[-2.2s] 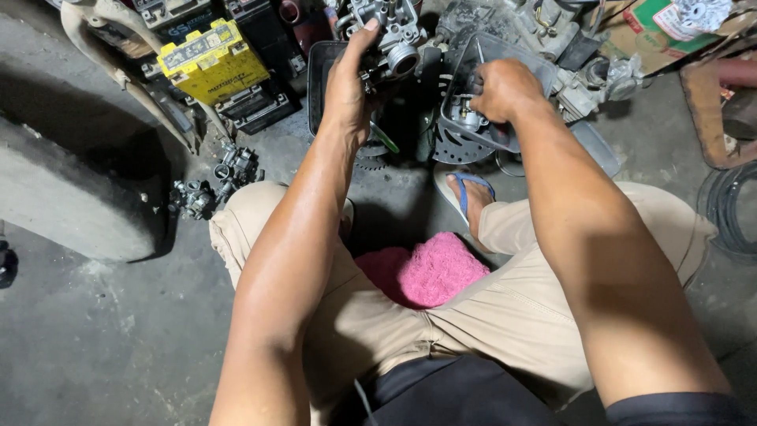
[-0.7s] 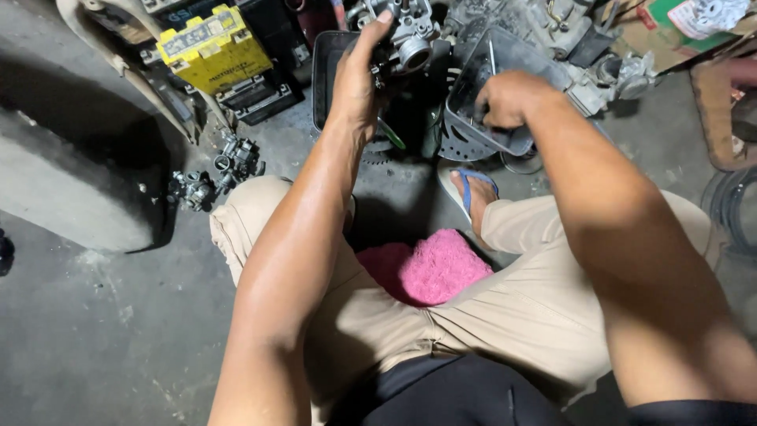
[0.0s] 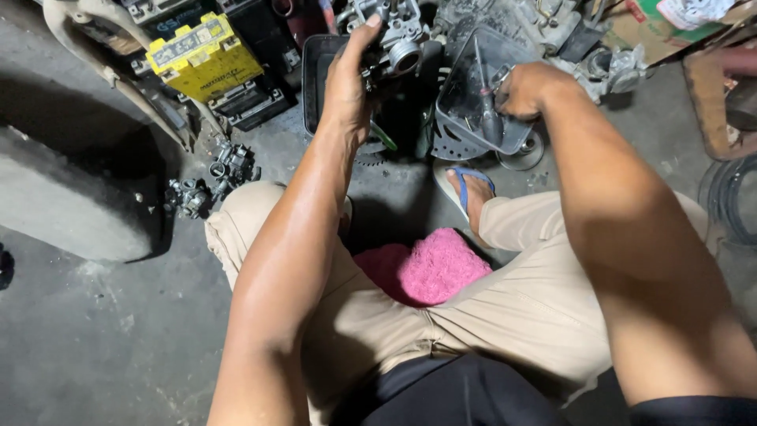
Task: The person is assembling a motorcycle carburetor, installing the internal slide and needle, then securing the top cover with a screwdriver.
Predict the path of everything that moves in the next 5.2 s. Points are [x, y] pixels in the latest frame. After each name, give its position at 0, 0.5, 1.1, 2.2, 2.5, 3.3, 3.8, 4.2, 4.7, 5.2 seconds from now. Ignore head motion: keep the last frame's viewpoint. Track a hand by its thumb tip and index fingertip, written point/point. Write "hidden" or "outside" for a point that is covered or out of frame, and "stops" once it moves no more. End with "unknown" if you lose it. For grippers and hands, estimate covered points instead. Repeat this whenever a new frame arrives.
silver carburetor body: [390, 33] [393, 37] [395, 40] [394, 33] [399, 18] [394, 16] [386, 11] [425, 35] [416, 46] [382, 8]
orange carburetor float: hidden [507, 131] [483, 110] [512, 85] [496, 6] outside outside hidden hidden hidden
red and black screwdriver: [486, 95] [486, 95] [475, 86] [472, 70] stops
left hand: [376, 23]/[386, 24] [377, 28]/[387, 29] [382, 29]/[389, 30] [380, 30]/[386, 29] [387, 27]/[373, 29] [375, 14]/[363, 21] [373, 23]/[385, 22] [404, 52]/[394, 73] [389, 62]/[416, 57] [359, 22]/[380, 14]
right hand: [501, 112]/[499, 100] [481, 126]/[490, 127] [459, 90]/[463, 90] [469, 74]/[484, 68] outside outside outside outside outside [531, 2]/[550, 4]

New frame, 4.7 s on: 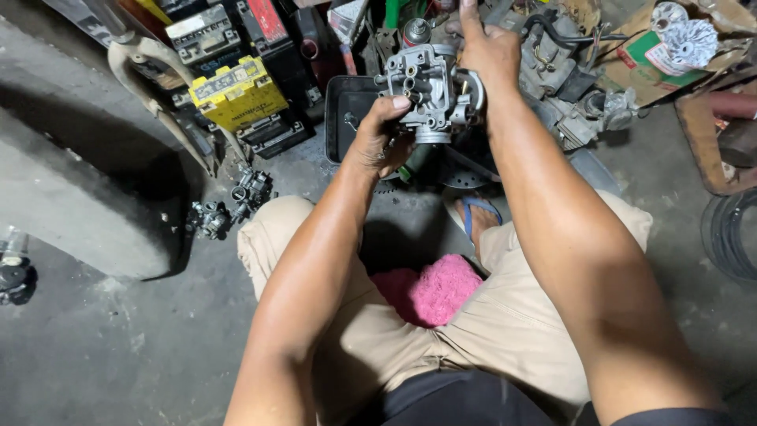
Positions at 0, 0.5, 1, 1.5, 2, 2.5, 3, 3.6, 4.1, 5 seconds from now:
silver carburetor body: [428, 90] [400, 59] [389, 101] [407, 108] [425, 94] [409, 81] [401, 80] [399, 82] [401, 84] [403, 89]
clear plastic parts tub: [473, 151] [498, 123] [492, 127] [500, 134] stops
red and black screwdriver: [476, 112] [476, 112] [476, 112] [476, 112] [482, 114] [516, 128] [513, 109] stops
left hand: [405, 103]/[427, 99] [380, 71]/[397, 64] [377, 111]/[389, 98] [393, 114]/[404, 112] [422, 94]/[430, 97] [400, 90]/[410, 85] [390, 86]/[399, 81] [387, 86]/[393, 81] [388, 91]/[397, 86] [390, 84]/[408, 88]
right hand: [464, 1]/[450, 28] [527, 54]/[545, 56] [519, 91]/[520, 74] [479, 90]/[496, 86] [473, 128]/[478, 127] [495, 124]/[518, 131] [469, 143]/[472, 137] [457, 154]/[462, 141] [453, 131]/[455, 140] [442, 130]/[443, 118]

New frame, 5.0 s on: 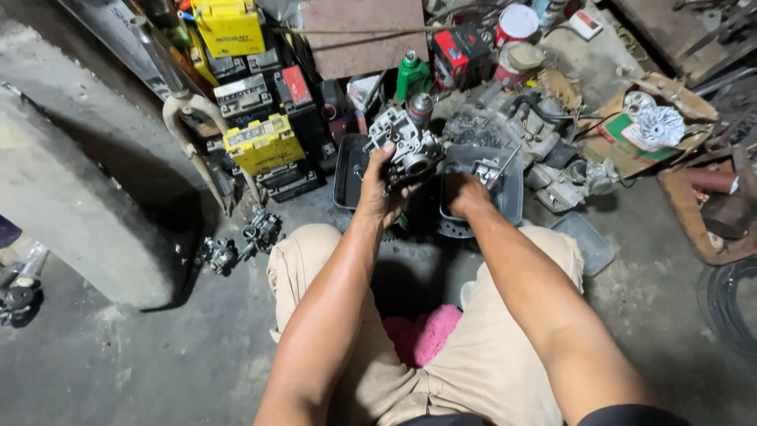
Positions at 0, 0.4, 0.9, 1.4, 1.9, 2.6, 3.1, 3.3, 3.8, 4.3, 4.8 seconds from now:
silver carburetor body: [405, 144] [394, 148] [390, 151] [394, 156] [397, 148] [384, 144] [388, 145] [388, 145] [390, 151] [392, 160] [393, 159]
orange carburetor float: hidden hidden [454, 140] [452, 143] hidden hidden [434, 136] [435, 136] [449, 144] [460, 154] [457, 156]
small float needle valve: hidden hidden [481, 126] [471, 129] [493, 115] hidden hidden hidden [492, 129] [457, 147] [457, 149]
left hand: [393, 140]/[409, 145] [363, 146]/[394, 136] [357, 157]/[406, 134] [363, 164]/[401, 140] [373, 156]/[400, 144] [359, 153]/[385, 133] [360, 153]/[389, 133] [360, 153]/[390, 134] [356, 158]/[399, 141] [357, 162]/[403, 147] [362, 161]/[410, 147]
right hand: [441, 184]/[441, 174] [449, 170]/[449, 165] [483, 124]/[479, 124] [471, 129]/[469, 129] [491, 121]/[494, 128] [481, 158]/[485, 167] [472, 170]/[474, 178] [472, 171]/[484, 164] [492, 132]/[495, 127] [463, 143]/[468, 139] [463, 149]/[463, 144]

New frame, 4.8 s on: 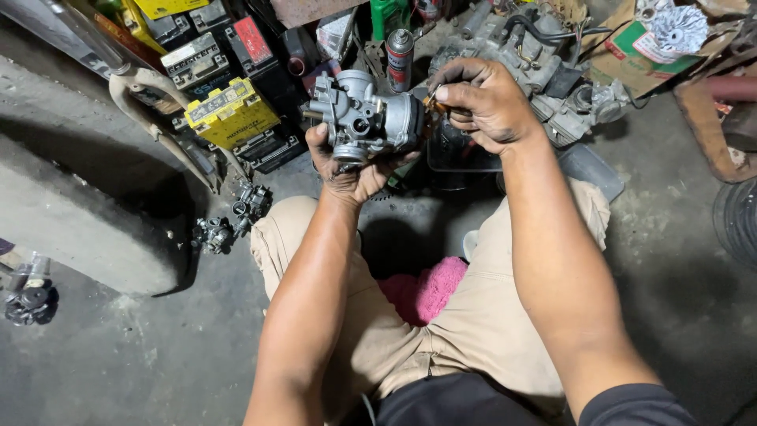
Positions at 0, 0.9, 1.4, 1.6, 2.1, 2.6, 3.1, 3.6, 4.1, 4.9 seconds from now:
silver carburetor body: [361, 118] [359, 115] [355, 111] [353, 110] [347, 104] [347, 102] [359, 95] [394, 98] [396, 107] [389, 115]
orange carburetor float: [434, 104] [426, 104] [427, 95] [422, 91] [415, 88] [415, 88] [445, 77] [410, 94] [397, 100] [387, 112]
left hand: [325, 125]/[379, 101] [320, 125]/[372, 102] [316, 125]/[363, 99] [312, 124]/[358, 101] [311, 117]/[359, 91] [309, 114]/[359, 91] [362, 105]/[347, 99] [384, 108]/[377, 100] [373, 107]/[383, 93] [365, 103]/[374, 105]
right hand: [437, 96]/[437, 90] [432, 103]/[427, 86] [456, 82]/[457, 67] [465, 90]/[451, 77] [417, 131]/[420, 74] [419, 129]/[424, 74] [440, 94]/[455, 58] [409, 114]/[420, 79] [394, 123]/[412, 74] [438, 90]/[417, 82]

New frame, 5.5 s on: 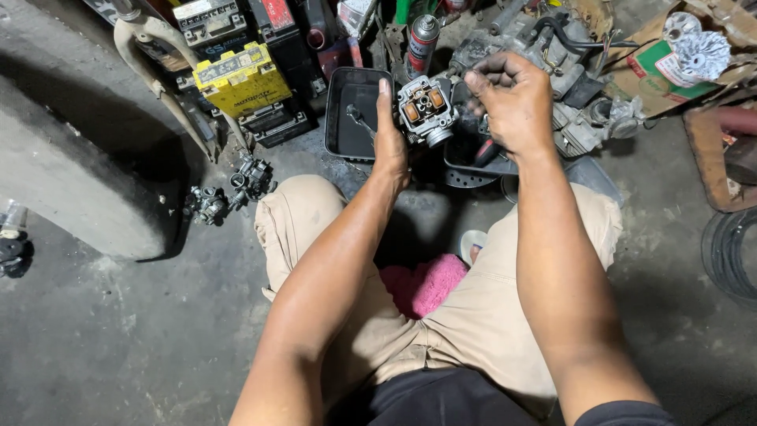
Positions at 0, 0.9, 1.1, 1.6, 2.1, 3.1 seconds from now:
orange carburetor float: [423, 105] [433, 110] [433, 108] [434, 106] [435, 104] [441, 99]
left hand: [384, 83]/[409, 77] [416, 87]/[424, 104] [413, 85]/[416, 103] [423, 79]/[411, 90] [425, 82]/[417, 86] [433, 88]/[412, 85]
right hand: [465, 77]/[476, 71] [442, 90]/[448, 77] [443, 91]/[444, 77] [448, 86]/[444, 75] [445, 86]/[443, 72] [449, 86]/[461, 97]

